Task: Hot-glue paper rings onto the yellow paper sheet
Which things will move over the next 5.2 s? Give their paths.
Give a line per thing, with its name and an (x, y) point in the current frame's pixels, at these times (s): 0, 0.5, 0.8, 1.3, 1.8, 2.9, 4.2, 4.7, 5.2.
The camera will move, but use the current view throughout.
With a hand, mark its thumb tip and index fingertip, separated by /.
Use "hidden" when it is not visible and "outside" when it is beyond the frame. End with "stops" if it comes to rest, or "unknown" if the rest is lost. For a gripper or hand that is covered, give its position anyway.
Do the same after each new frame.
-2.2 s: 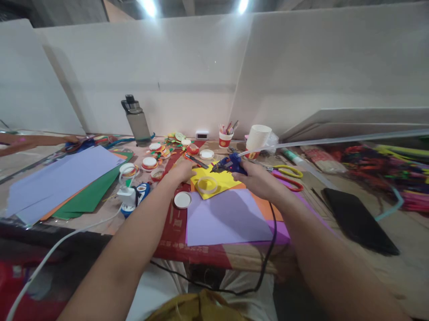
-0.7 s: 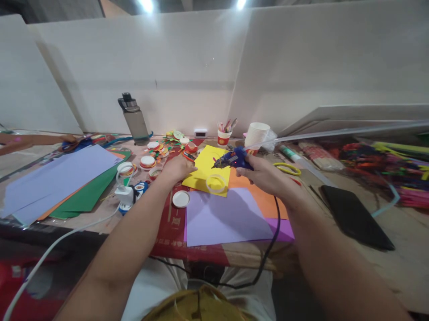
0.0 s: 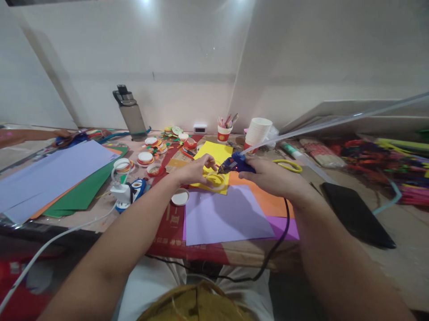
blue hot glue gun: (237, 163) (230, 167) (231, 167) (228, 168) hidden (223, 171) (226, 168) (233, 165) (231, 165)
left hand: (214, 186)/(215, 166) (212, 188)/(213, 169) (213, 189)/(214, 167) (214, 187)/(213, 170) (213, 187)/(212, 170) (214, 187)/(212, 170) (213, 187)/(213, 170) (195, 156)/(194, 157) (197, 169)/(190, 169)
right hand: (239, 172)/(235, 168) (233, 174)/(230, 173) stops

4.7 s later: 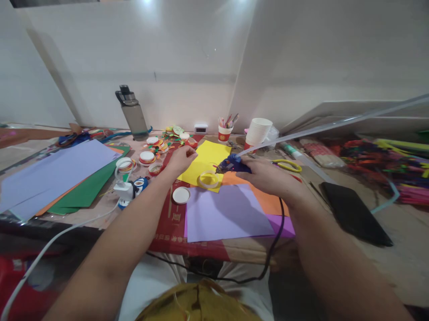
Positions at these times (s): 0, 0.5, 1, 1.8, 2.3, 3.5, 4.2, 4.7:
blue hot glue gun: (233, 164) (232, 164) (239, 160) (243, 159) (239, 161) (236, 164) (235, 165) (231, 167)
white paper ring: (208, 180) (218, 180) (220, 178) (224, 174) stops
left hand: (196, 155)/(195, 157) (198, 168)/(191, 169) unknown
right hand: (236, 171)/(230, 166) (235, 170)/(230, 167) (241, 168)/(234, 162) (247, 167)/(242, 162) (243, 167)/(236, 161) (239, 172)/(236, 170) (239, 172)/(237, 171) (235, 172)/(234, 174)

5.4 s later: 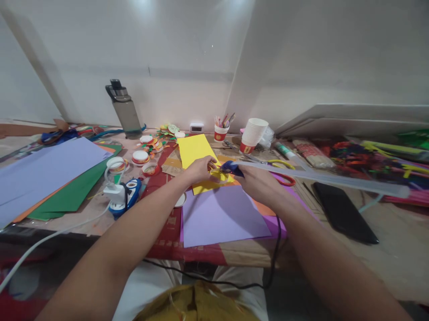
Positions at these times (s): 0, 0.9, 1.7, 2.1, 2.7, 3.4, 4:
blue hot glue gun: (231, 168) (236, 163) (233, 157) (252, 146) (264, 140) stops
yellow paper sheet: (200, 158) (200, 158) (190, 162) (201, 139) (221, 165) (216, 172) (226, 187)
white paper ring: (219, 175) (214, 175) (214, 175) (226, 150) (237, 167) (239, 166) (250, 179)
left hand: (219, 182)/(217, 164) (215, 169)/(212, 156) (179, 154)/(172, 147) (190, 146)/(189, 142) (207, 176)/(202, 174) (183, 153)/(181, 155) (189, 170)/(186, 164)
right hand: (233, 174)/(231, 174) (238, 171)/(235, 166) (236, 168)/(233, 167) (248, 156)/(244, 156) (258, 151)/(256, 153) (256, 152)/(254, 153) (256, 152)/(253, 151)

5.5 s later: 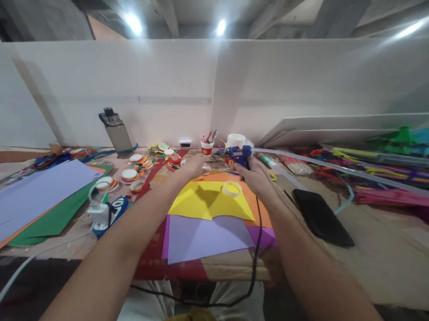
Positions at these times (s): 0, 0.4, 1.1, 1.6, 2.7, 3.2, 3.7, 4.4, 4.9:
blue hot glue gun: (240, 154) (238, 153) (241, 153) (225, 168) (216, 179) (216, 179) (216, 178) (224, 175) (217, 180)
yellow paper sheet: (211, 201) (211, 201) (211, 201) (188, 207) (188, 211) stops
white paper ring: (231, 189) (231, 189) (221, 189) (206, 189) stops
left hand: (211, 169)/(213, 160) (210, 197)/(208, 184) (224, 195)/(221, 179) (210, 196)/(204, 180) (208, 197)/(202, 181) (209, 197)/(200, 180) (209, 197)/(200, 180) (209, 198)/(203, 173) (209, 198)/(204, 175)
right hand: (235, 163)/(234, 162) (233, 164)/(232, 162) (235, 162)/(233, 162) (225, 177)/(226, 177) (219, 187)/(215, 183) (218, 187)/(216, 184) (218, 185)/(220, 184) (225, 182)/(224, 179) (219, 186)/(218, 182)

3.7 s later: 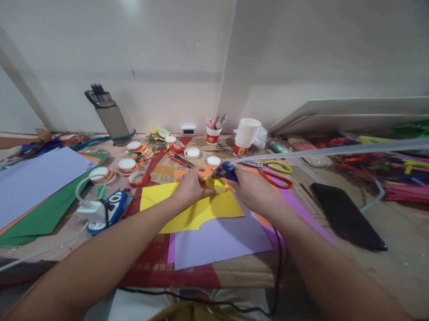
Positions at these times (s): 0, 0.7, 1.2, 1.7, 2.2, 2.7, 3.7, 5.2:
blue hot glue gun: (225, 170) (235, 167) (226, 172) (225, 172) (227, 171) (227, 173) (233, 168) (238, 160)
white paper ring: (214, 184) (214, 184) (214, 185) (214, 185) (214, 184) (214, 184) (212, 184) (208, 173)
left hand: (217, 191)/(205, 171) (216, 192)/(209, 164) (217, 192)/(210, 166) (216, 191)/(209, 166) (218, 192)/(210, 167) (217, 192)/(209, 167) (202, 190)/(199, 174) (203, 178)/(191, 180)
right hand: (228, 179)/(229, 176) (237, 175)/(234, 172) (229, 179)/(227, 174) (229, 180)/(227, 177) (229, 178)/(228, 176) (229, 182)/(224, 178) (237, 177)/(233, 172) (239, 170)/(236, 167)

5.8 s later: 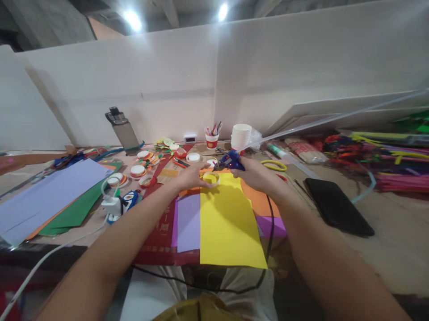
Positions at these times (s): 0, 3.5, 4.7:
blue hot glue gun: (231, 160) (215, 170) (213, 166)
right hand: (233, 170)/(231, 168) (221, 176)/(219, 175) (218, 170)/(219, 171)

